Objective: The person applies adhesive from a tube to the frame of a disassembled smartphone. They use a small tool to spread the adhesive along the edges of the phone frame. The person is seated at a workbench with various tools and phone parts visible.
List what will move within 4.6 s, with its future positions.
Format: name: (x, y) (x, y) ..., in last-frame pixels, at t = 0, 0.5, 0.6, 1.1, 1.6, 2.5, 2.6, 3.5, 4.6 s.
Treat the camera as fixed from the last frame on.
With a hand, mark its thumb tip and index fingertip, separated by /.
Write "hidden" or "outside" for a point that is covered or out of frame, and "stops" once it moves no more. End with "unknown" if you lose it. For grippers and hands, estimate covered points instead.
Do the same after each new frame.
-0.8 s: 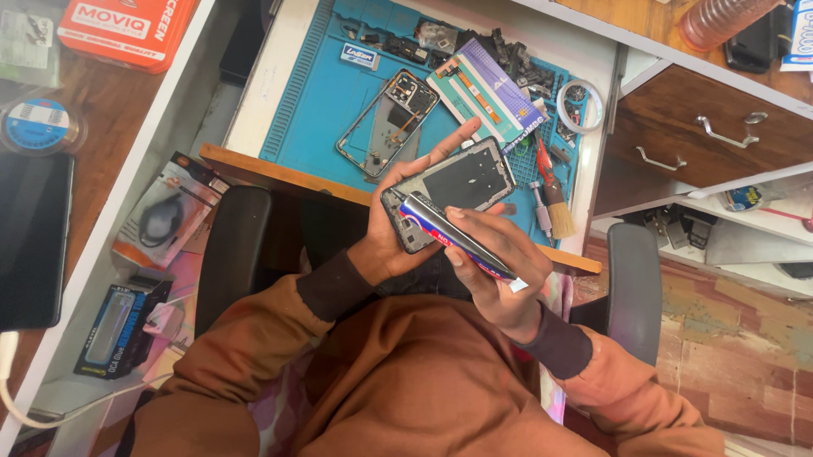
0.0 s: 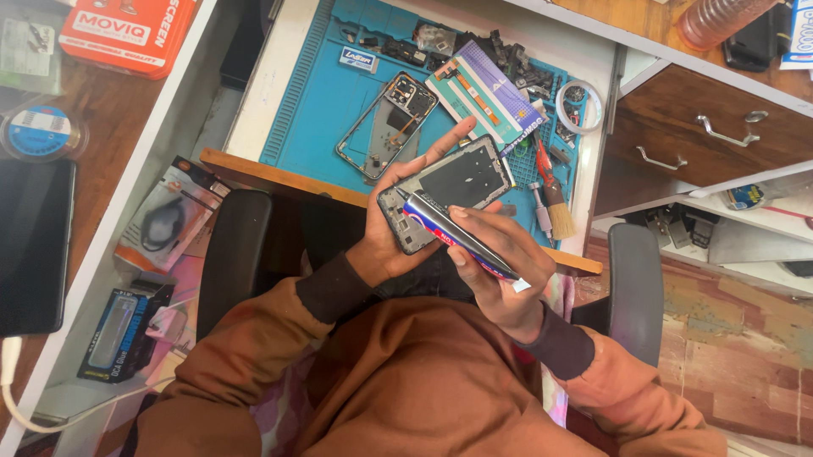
blue, red and black adhesive tube: (459, 237) (458, 237) (461, 235) (467, 231) (469, 229) (470, 229) (465, 233) (471, 228) (472, 226)
right hand: (451, 247)/(462, 214) (450, 247)/(461, 214) (452, 245)/(463, 212) (458, 240)/(469, 208) (458, 239)/(468, 204) (458, 239)/(472, 204) (456, 242)/(469, 208) (461, 237)/(474, 204) (463, 236)/(475, 200)

